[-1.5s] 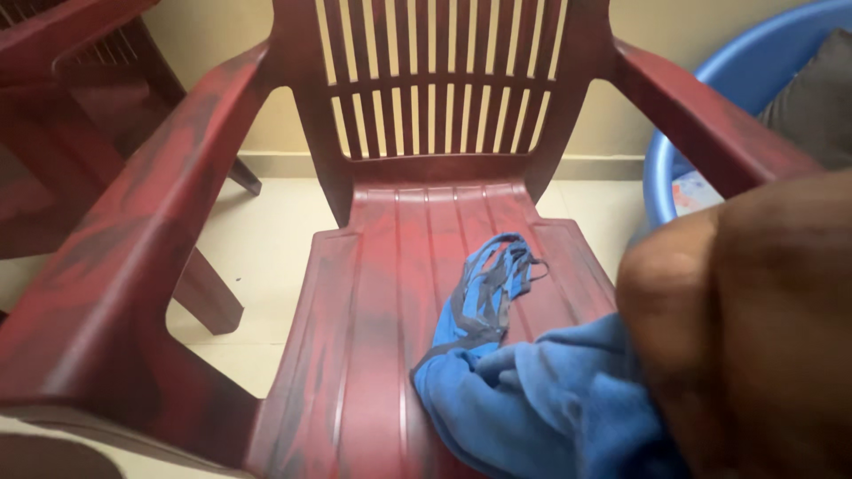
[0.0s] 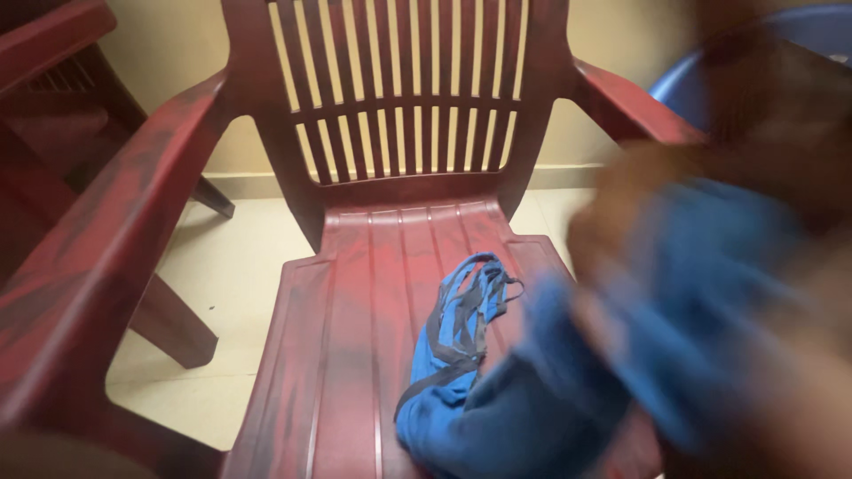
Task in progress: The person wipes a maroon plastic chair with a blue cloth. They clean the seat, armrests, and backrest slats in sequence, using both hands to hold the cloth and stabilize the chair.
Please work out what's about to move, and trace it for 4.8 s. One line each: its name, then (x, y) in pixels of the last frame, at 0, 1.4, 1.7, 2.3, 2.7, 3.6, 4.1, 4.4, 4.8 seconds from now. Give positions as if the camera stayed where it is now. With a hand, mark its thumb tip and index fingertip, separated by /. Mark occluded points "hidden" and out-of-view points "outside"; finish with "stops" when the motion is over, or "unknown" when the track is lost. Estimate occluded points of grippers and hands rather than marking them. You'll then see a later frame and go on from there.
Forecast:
blue cloth: (566, 353) (485, 333) (434, 296) (428, 309) (417, 337) (390, 232) (379, 219) (430, 219) (447, 272)
left hand: (326, 12)/(340, 0) (351, 249)/(324, 227) (352, 249)/(325, 228) (351, 249)/(323, 227) (345, 250)/(321, 225) (334, 220)/(327, 233) (327, 223)/(328, 228) stops
right hand: (567, 204)/(587, 171) (484, 286)/(471, 255) (424, 236)/(437, 214) (427, 248)/(426, 231) (409, 324)/(397, 281) (392, 222)/(380, 206) (365, 233)/(348, 200) (418, 233)/(399, 211) (452, 304)/(420, 278)

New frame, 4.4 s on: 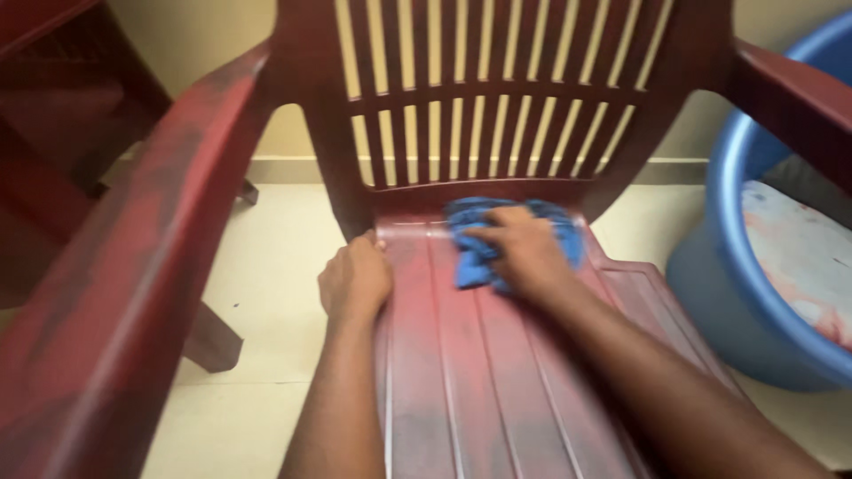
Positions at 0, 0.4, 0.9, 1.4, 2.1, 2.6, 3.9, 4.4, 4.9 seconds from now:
blue cloth: (506, 242) (534, 319) (595, 282) (591, 329) (579, 351) outside outside outside (45, 464)
left hand: (379, 242)/(376, 241) (378, 243)/(377, 241) (382, 243)/(378, 242) (374, 264)/(367, 243) (370, 359)/(347, 320) (343, 369)/(326, 350) outside unknown
right hand: (488, 259)/(466, 230) (539, 360)/(499, 325) (571, 309)/(563, 256) (561, 351)/(553, 298) (521, 378)/(518, 314) outside outside outside outside

